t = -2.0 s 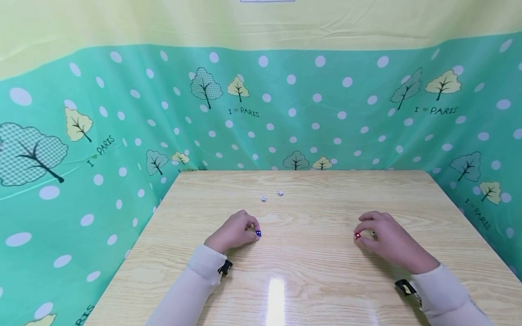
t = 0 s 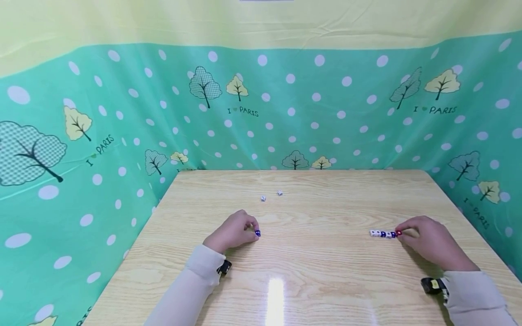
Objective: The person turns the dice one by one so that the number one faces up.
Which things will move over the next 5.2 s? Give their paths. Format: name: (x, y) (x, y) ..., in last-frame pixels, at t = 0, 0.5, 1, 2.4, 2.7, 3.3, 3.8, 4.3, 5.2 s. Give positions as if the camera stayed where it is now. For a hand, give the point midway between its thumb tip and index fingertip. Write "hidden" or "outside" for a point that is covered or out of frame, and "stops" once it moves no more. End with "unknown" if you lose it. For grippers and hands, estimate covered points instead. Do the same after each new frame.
white die: (280, 193) (280, 193) (280, 193) (280, 193) (280, 193) (277, 192) (287, 197) (296, 212) (319, 246)
right hand: (397, 239) (396, 238) (371, 230) (288, 195) (282, 193) (276, 198) (285, 201) (302, 224) (315, 251)

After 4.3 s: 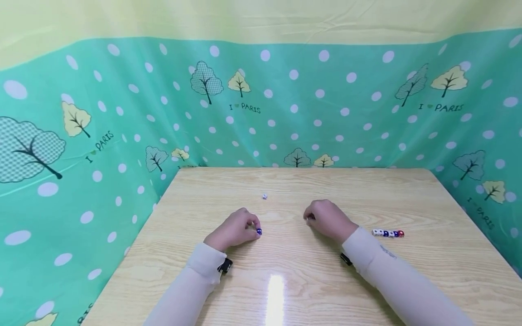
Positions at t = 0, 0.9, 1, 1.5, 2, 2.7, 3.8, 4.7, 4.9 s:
white die: (299, 210) (321, 245) (321, 245) (319, 247) (320, 247) (320, 247) (345, 240) (362, 233) (364, 233)
right hand: (304, 222) (317, 249) (317, 249) (317, 249) (318, 251) (318, 250) (342, 245) (359, 236) (361, 236)

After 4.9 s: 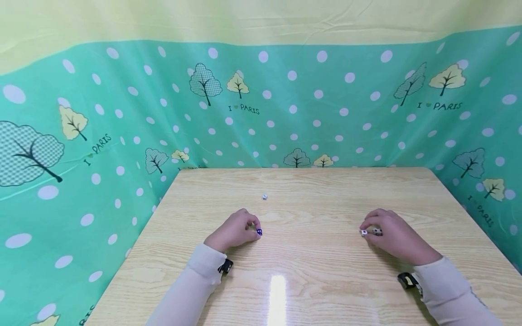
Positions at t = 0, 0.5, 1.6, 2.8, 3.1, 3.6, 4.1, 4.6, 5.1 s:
right hand: (361, 236) (365, 235) (367, 235) (317, 225) (304, 222) (285, 213) (274, 205) (264, 199) (261, 201)

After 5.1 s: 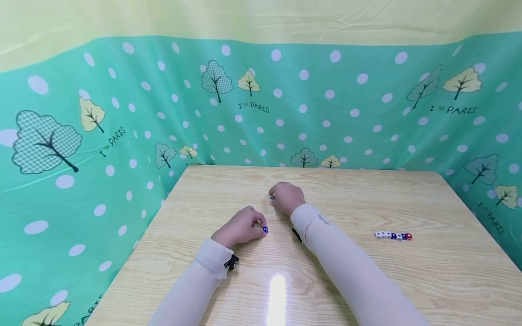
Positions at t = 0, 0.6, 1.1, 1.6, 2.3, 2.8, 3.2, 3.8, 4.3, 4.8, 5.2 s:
white die: (272, 196) (275, 200) (286, 209) (300, 228) (323, 254) stops
right hand: (268, 199) (276, 206) (286, 211) (299, 231) (320, 257) stops

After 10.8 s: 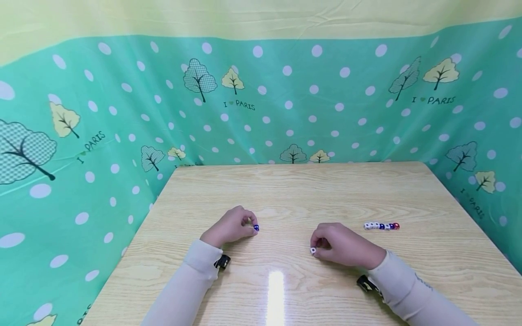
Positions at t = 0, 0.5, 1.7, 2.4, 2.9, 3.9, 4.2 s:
white die: (313, 250) (313, 251) (352, 231) (362, 225) stops
right hand: (311, 255) (311, 255) (350, 236) (361, 230) (365, 230) (364, 230) (357, 229)

